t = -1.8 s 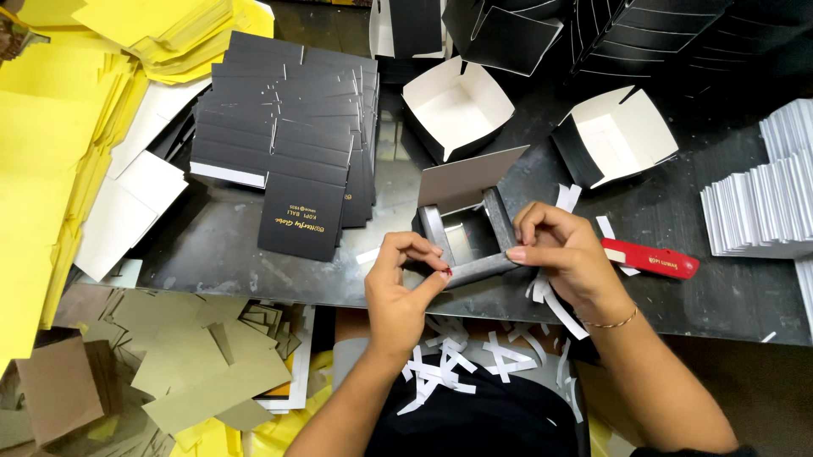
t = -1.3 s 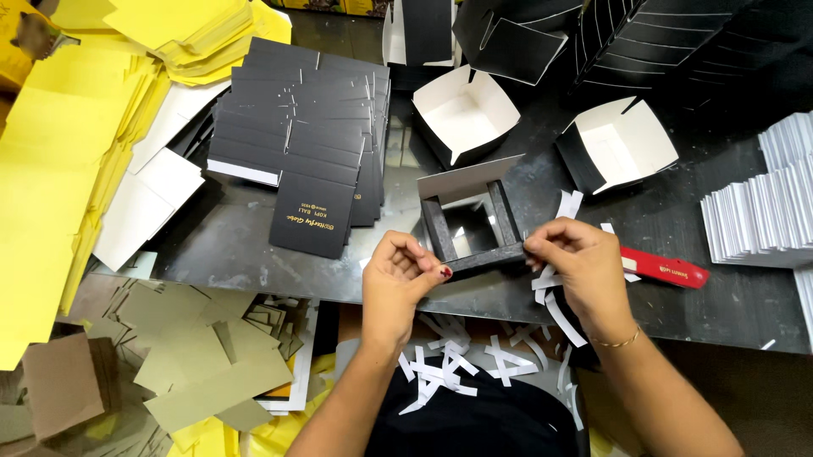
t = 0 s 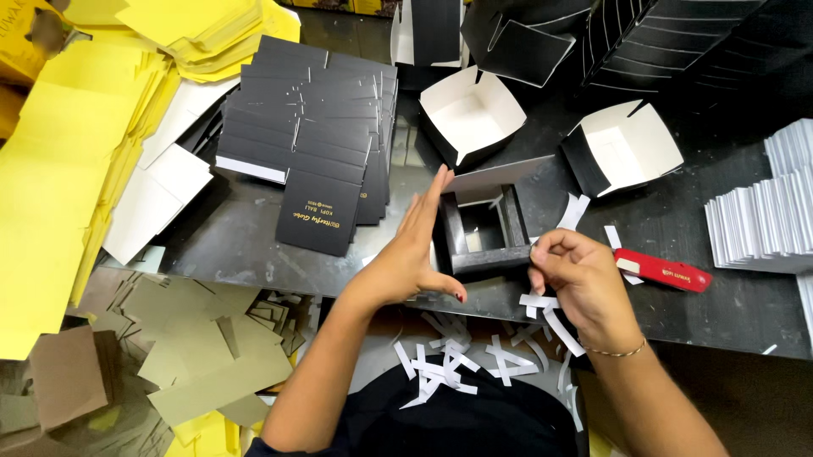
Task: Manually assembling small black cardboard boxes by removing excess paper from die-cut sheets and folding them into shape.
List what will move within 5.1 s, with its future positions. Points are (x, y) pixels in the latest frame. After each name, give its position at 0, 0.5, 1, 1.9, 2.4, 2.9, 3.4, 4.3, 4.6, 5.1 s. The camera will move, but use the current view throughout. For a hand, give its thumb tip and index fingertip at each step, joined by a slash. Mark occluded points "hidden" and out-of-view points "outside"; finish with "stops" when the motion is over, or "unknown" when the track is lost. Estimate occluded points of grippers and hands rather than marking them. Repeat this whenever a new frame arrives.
black cardboard box with white interior: (485, 222) (493, 242) (482, 253) (487, 259) (487, 260) (488, 262) (493, 264) (490, 260) (460, 130) (560, 163)
left hand: (475, 311)/(444, 168) (479, 308)/(459, 188) (475, 301)/(466, 194) (491, 326)/(462, 202) (496, 320)/(463, 203) (496, 315)/(473, 207) (495, 315)/(471, 209) (489, 315)/(467, 236) (394, 115)/(450, 132) (424, 135)/(416, 129)
right hand: (535, 251)/(538, 253) (534, 224)/(533, 166) (510, 275)/(478, 259) (510, 297)/(479, 286) (507, 301)/(476, 295) (518, 321)/(475, 293) (504, 348)/(465, 291) (548, 293)/(541, 240) (566, 305)/(545, 258) (586, 282)/(588, 253)

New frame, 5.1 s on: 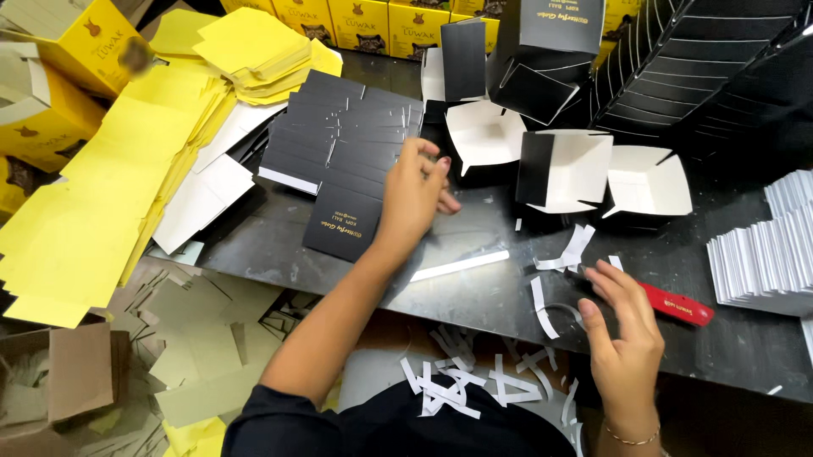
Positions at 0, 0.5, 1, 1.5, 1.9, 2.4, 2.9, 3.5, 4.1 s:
red utility knife: (668, 303) (636, 275) (599, 282) (592, 317) (594, 410) (591, 360) (545, 303) (639, 343) hidden
black die-cut box sheet: (344, 201) (321, 203) (473, 229) (520, 310) (521, 328) (462, 233) (485, 298) (480, 299) (518, 264)
white tape backing strip: hidden hidden (444, 195) (513, 276) (488, 318) (453, 225) (479, 297) (497, 300) (548, 285)
left hand: (444, 161)/(437, 156) (365, 228)/(298, 170) (449, 286)/(496, 292) (442, 358)/(524, 349) (460, 345)/(509, 323) (472, 301)/(481, 266) (480, 308)/(495, 280) (486, 319)/(503, 291) (484, 326)/(502, 308)
right hand: (585, 301)/(589, 275) (629, 289)/(642, 270) (560, 289)/(564, 247) (553, 309)/(576, 342) (560, 385)/(540, 388) (563, 390)/(564, 326) (550, 302)/(539, 329) (524, 294)/(554, 323) (538, 295)/(539, 304)

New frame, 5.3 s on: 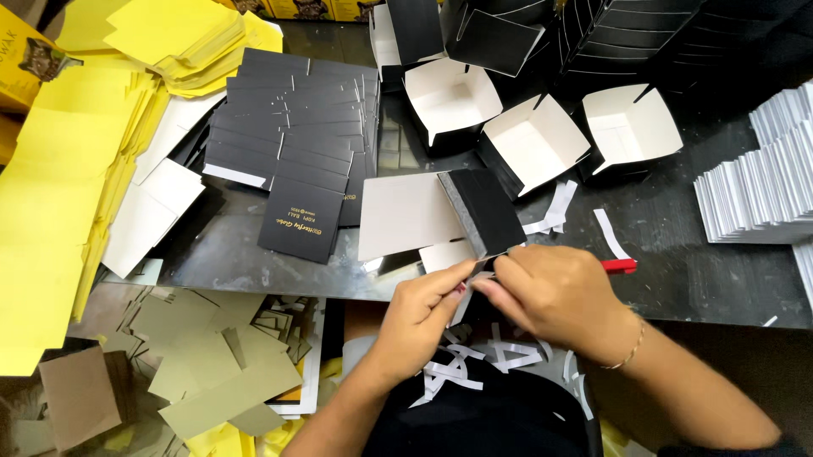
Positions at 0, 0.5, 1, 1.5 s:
red utility knife: (616, 265) (622, 279) (628, 294) (623, 286)
black die-cut box sheet: (457, 226) (466, 234) (464, 243) (458, 249)
white tape backing strip: (480, 279) (495, 302) hidden hidden
left hand: (460, 292)/(475, 263) (453, 270)/(466, 248) (454, 281)/(476, 260) (459, 284)/(477, 277)
right hand: (478, 282)/(519, 286) (496, 302)/(524, 300) (489, 269)/(527, 275) (476, 271)/(536, 285)

